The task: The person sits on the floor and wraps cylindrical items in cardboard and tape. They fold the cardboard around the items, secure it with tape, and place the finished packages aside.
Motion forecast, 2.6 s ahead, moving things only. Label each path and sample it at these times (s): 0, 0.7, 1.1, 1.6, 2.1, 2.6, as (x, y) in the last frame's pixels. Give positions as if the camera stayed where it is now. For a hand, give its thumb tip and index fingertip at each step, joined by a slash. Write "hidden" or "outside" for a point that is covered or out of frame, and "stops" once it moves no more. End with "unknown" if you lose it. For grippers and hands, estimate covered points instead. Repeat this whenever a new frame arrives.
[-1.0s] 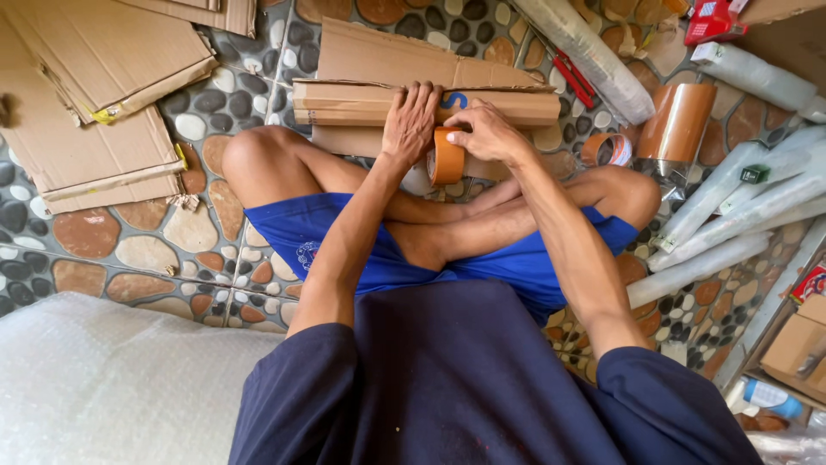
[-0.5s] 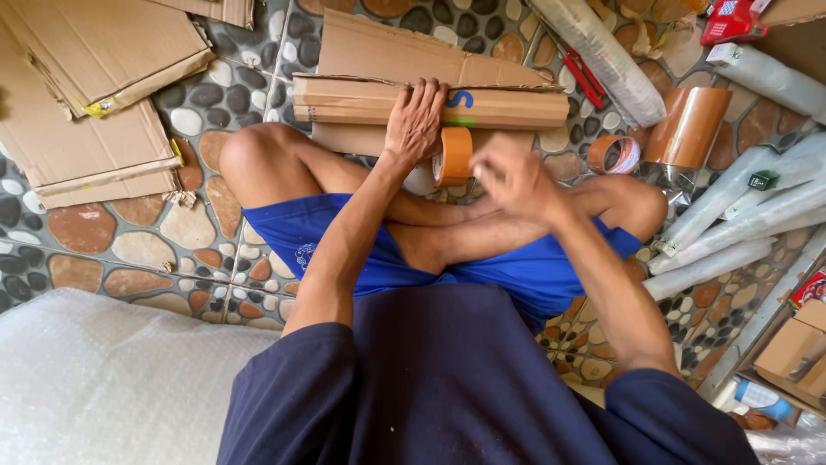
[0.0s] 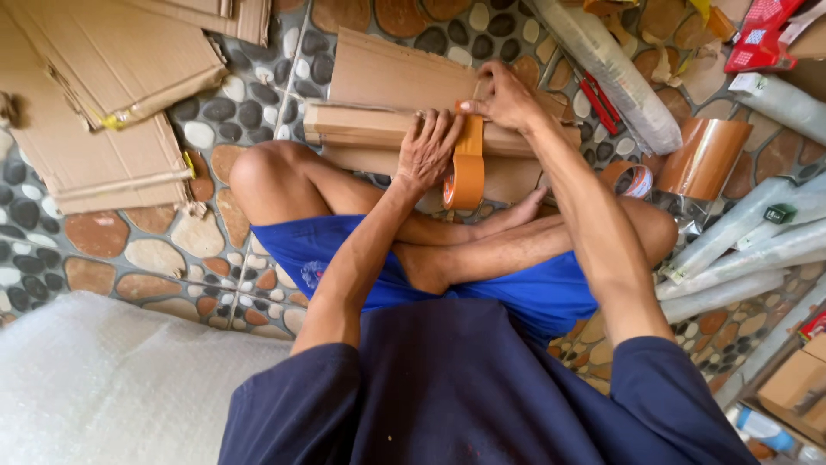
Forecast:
rolled cardboard package: (441, 132) (445, 123) (450, 89) (513, 217) (414, 132) (395, 140)
narrow orange tape roll: (463, 181) (468, 168) (492, 195) (455, 190) (420, 185) (433, 195)
left hand: (450, 145)/(459, 117) (446, 154)/(453, 111) (450, 121)/(448, 45) (505, 210)/(503, 222) (429, 149)/(442, 115) (421, 141)/(409, 126)
right hand: (473, 111)/(479, 81) (463, 156)/(478, 150) (487, 208)/(499, 202) (503, 225)/(512, 237) (427, 167)/(426, 173) (435, 212)/(445, 199)

